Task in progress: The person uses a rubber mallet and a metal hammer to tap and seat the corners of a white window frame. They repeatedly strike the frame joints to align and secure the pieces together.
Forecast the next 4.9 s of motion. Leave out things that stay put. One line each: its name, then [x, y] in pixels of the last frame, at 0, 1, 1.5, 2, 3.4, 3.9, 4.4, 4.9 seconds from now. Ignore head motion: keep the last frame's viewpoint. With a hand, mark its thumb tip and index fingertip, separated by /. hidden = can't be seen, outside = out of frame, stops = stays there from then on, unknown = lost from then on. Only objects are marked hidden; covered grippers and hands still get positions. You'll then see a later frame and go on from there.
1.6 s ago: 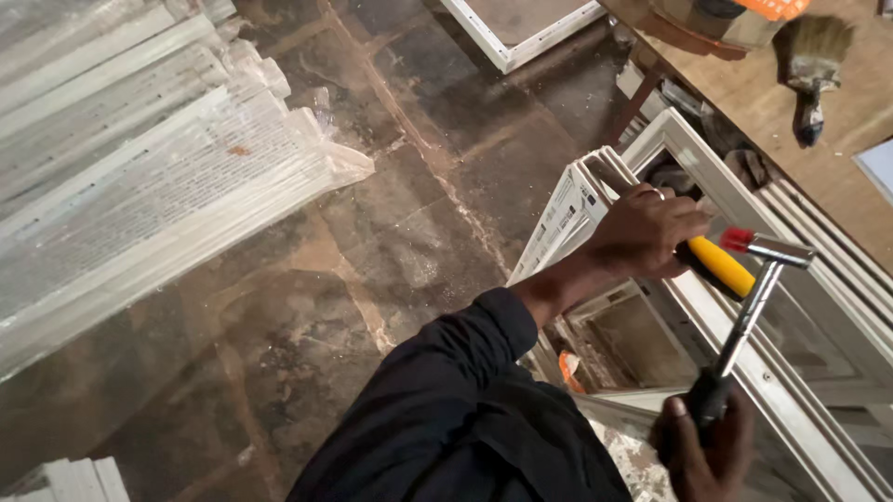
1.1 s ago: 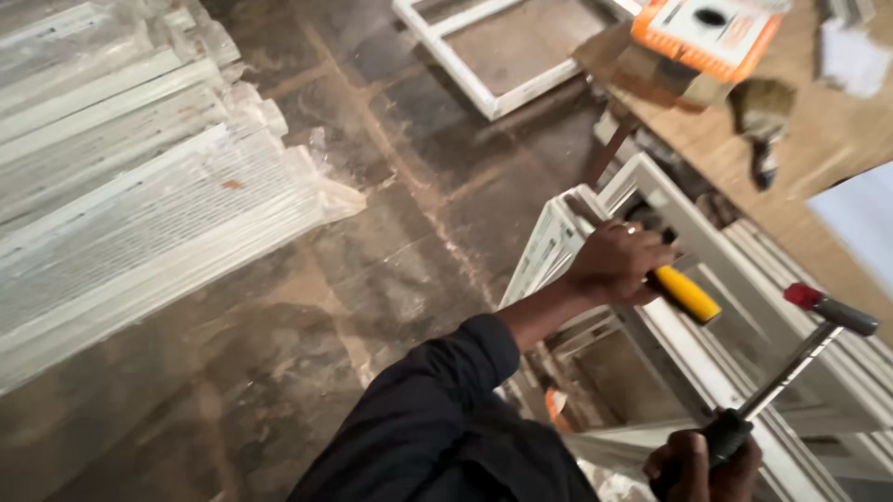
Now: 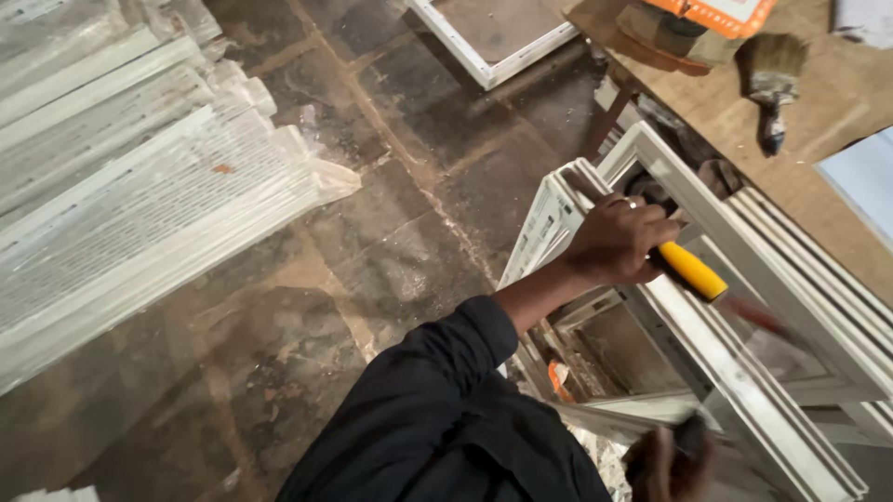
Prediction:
chisel with yellow and black handle: [653, 247] [635, 243] [669, 243] [661, 241] [630, 261] [673, 234] [687, 227] [691, 237]
red-tipped mallet with steel shaft and black grip: [712, 407] [742, 463] [748, 411] [696, 383] [780, 457] [814, 450] [819, 444] [818, 453]
white window frame: [649, 328] [649, 328] [649, 328] [649, 328] [611, 348] [646, 323] [651, 320] [656, 318]
left hand: [650, 271]/[668, 238] [654, 255]/[657, 238] [672, 266]/[696, 224] [668, 267]/[689, 221] [639, 279]/[650, 247] [685, 272]/[703, 231] [705, 258]/[720, 208] [704, 231]/[750, 211]
right hand: [656, 439]/[683, 424] [687, 470]/[667, 461] [696, 433]/[714, 424] [649, 422]/[668, 407] [778, 420]/[811, 420] [804, 405]/[839, 407] [815, 404]/[857, 408] [813, 403]/[858, 407]

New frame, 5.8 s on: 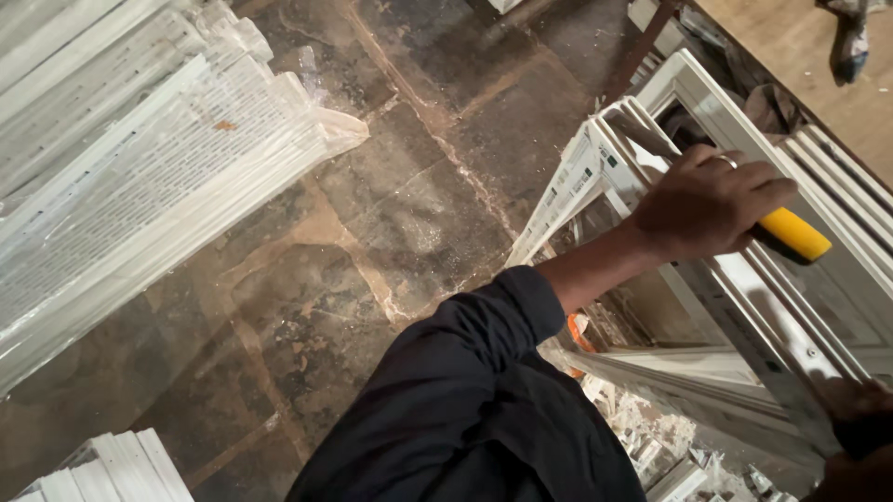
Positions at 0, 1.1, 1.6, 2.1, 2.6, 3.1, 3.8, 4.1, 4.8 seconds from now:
chisel with yellow and black handle: [733, 206] [693, 196] [676, 192] [683, 186] [683, 185] [711, 188] [715, 192] [720, 190] [722, 197]
red-tipped mallet with steel shaft and black grip: [871, 435] [759, 405] [702, 353] [708, 352] [773, 386] [779, 423] [798, 441] [792, 397] [832, 460]
white window frame: [684, 286] [699, 304] stops
left hand: [758, 226]/[799, 180] [723, 233]/[743, 206] [707, 224]/[724, 198] [738, 225]/[730, 196] [724, 220]/[722, 188] [730, 232]/[760, 182] [734, 232]/[764, 181] stops
right hand: [874, 391]/outside [679, 410]/[689, 406] [662, 385]/[670, 377] [654, 385]/[678, 369] [688, 413]/[717, 391] [755, 418]/[743, 410] [737, 409]/[732, 391] [730, 404]/[736, 396] [803, 431]/[767, 416]

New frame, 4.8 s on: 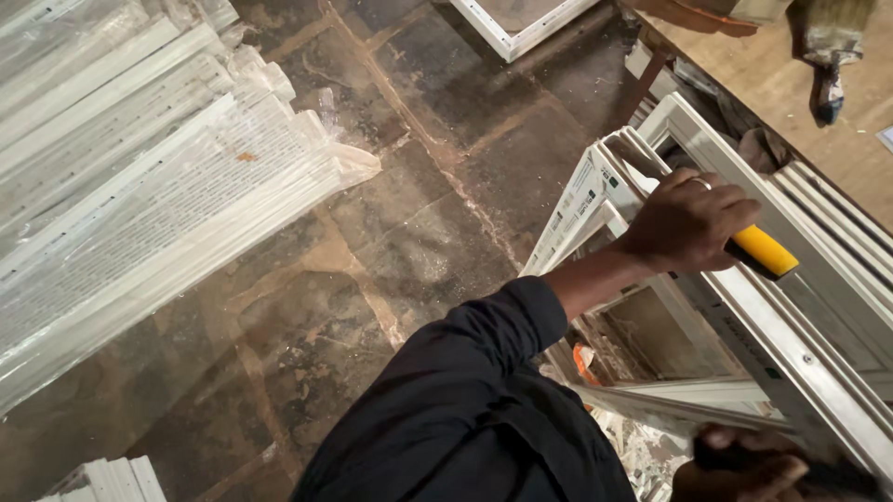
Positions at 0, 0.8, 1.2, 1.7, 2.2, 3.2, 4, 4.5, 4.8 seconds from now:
chisel with yellow and black handle: [712, 223] [708, 214] [710, 213] [707, 206] [712, 203] [698, 195] [744, 228] [606, 206] [626, 179]
red-tipped mallet with steel shaft and black grip: [832, 477] [740, 372] [759, 401] [747, 370] [748, 364] [774, 384] outside outside outside
white window frame: [689, 307] [689, 307] [689, 307] [689, 307] [689, 307] [689, 307] [703, 306] [578, 312] [579, 303]
left hand: [730, 253]/[754, 210] [732, 253]/[757, 202] [736, 251]/[758, 200] [734, 249]/[758, 196] [732, 243]/[758, 191] [721, 229]/[743, 183] [779, 262]/[809, 242] [642, 235]/[657, 207] [676, 220]/[682, 158]
right hand: [802, 448]/[767, 434] [675, 404]/[709, 384] [695, 398]/[724, 393] [673, 404]/[714, 385] [676, 397]/[721, 378] [702, 404]/[746, 391] outside [786, 433]/[859, 426] [786, 416]/[856, 408]

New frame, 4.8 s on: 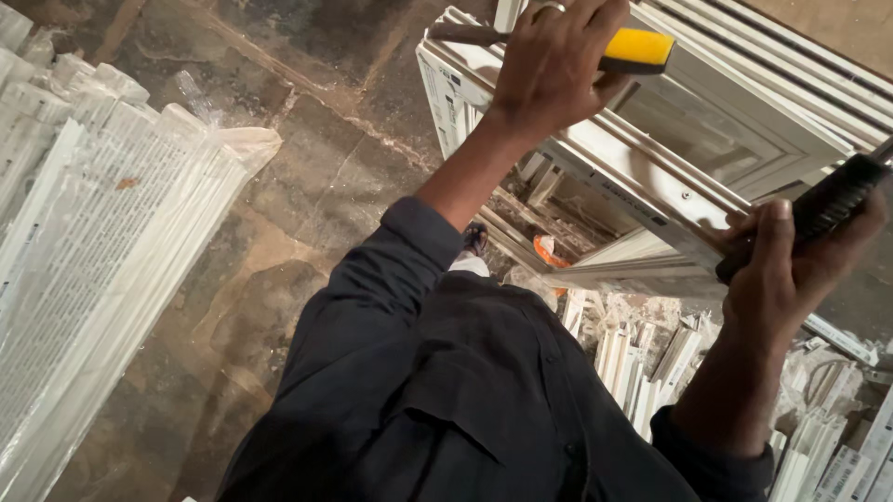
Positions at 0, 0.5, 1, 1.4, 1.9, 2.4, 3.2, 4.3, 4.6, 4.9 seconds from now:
chisel with yellow and black handle: [567, 45] [564, 41] [567, 64] [575, 68] [611, 67] [524, 59] [410, 47] [654, 121] [605, 101] [611, 82]
red-tipped mallet with steel shaft and black grip: [873, 165] [867, 157] [857, 161] [858, 165] outside outside [825, 193] [879, 169] [864, 163] [860, 163]
white window frame: [578, 187] [580, 180] [587, 183] [596, 188] [625, 186] [633, 173] [587, 192] [643, 178] [643, 181] [632, 182]
left hand: [628, 71]/outside [625, 66]/outside [631, 83]/[629, 31] [643, 84]/[632, 37] [660, 102]/[672, 52] outside [442, 43]/[420, 51] [706, 148]/[772, 130] [633, 129]/[681, 85] [637, 121]/[667, 76]
right hand: [778, 219]/[838, 186] [776, 210]/[836, 180] [777, 216]/[824, 189] [773, 216]/[828, 194] [798, 215]/[856, 191] [815, 200]/[879, 172] [762, 228]/[823, 189] [795, 222]/[850, 188] [788, 225]/[845, 188] [781, 224]/[841, 189]

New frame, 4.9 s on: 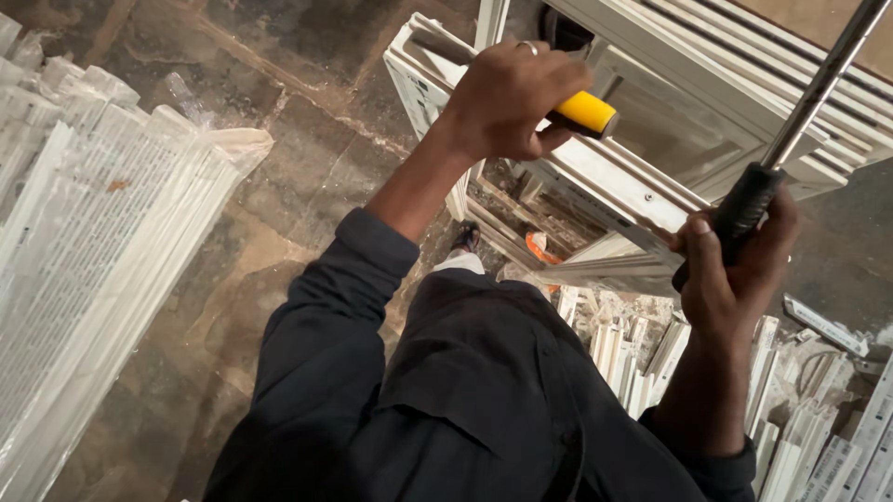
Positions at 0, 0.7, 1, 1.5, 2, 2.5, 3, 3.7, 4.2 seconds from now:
chisel with yellow and black handle: [527, 86] [511, 85] [512, 86] [512, 79] [511, 83] [523, 73] [504, 55] [529, 66] [526, 80]
red-tipped mallet with steel shaft and black grip: [770, 165] [768, 159] [776, 167] [775, 159] [770, 163] [779, 158] [777, 163] [762, 260] [732, 267]
white window frame: [547, 187] [535, 176] [538, 181] [535, 177] [531, 180] [545, 175] [516, 184] [547, 180] [547, 180]
left hand: [559, 124]/[577, 80] [550, 122]/[558, 84] [557, 122]/[565, 86] [555, 112]/[561, 80] [546, 118]/[559, 77] [566, 110]/[569, 58] [543, 55]/[526, 43] [561, 69]/[545, 49] [562, 89]/[533, 72]
right hand: [700, 225]/[753, 191] [701, 217]/[758, 182] [705, 226]/[761, 190] [705, 217]/[760, 181] [693, 224]/[747, 188] [709, 217]/[767, 181] [709, 219]/[754, 191] [694, 284]/[736, 260] [658, 291]/[689, 265]

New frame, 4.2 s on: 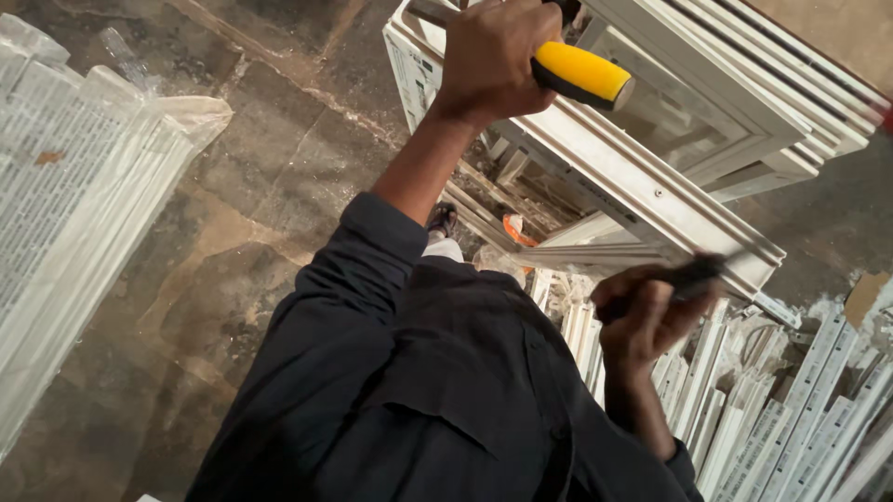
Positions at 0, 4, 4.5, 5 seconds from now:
chisel with yellow and black handle: [527, 56] [534, 21] [524, 31] [520, 40]
red-tipped mallet with steel shaft and black grip: [728, 259] [766, 286] [654, 266] [691, 273]
left hand: [565, 68]/[536, 47] [564, 43]/[560, 16] [547, 62]/[544, 31] [553, 58]/[558, 25]
right hand: [654, 282]/[684, 257] [667, 285]/[708, 266] [577, 295]/[598, 269] [635, 293]/[689, 275]

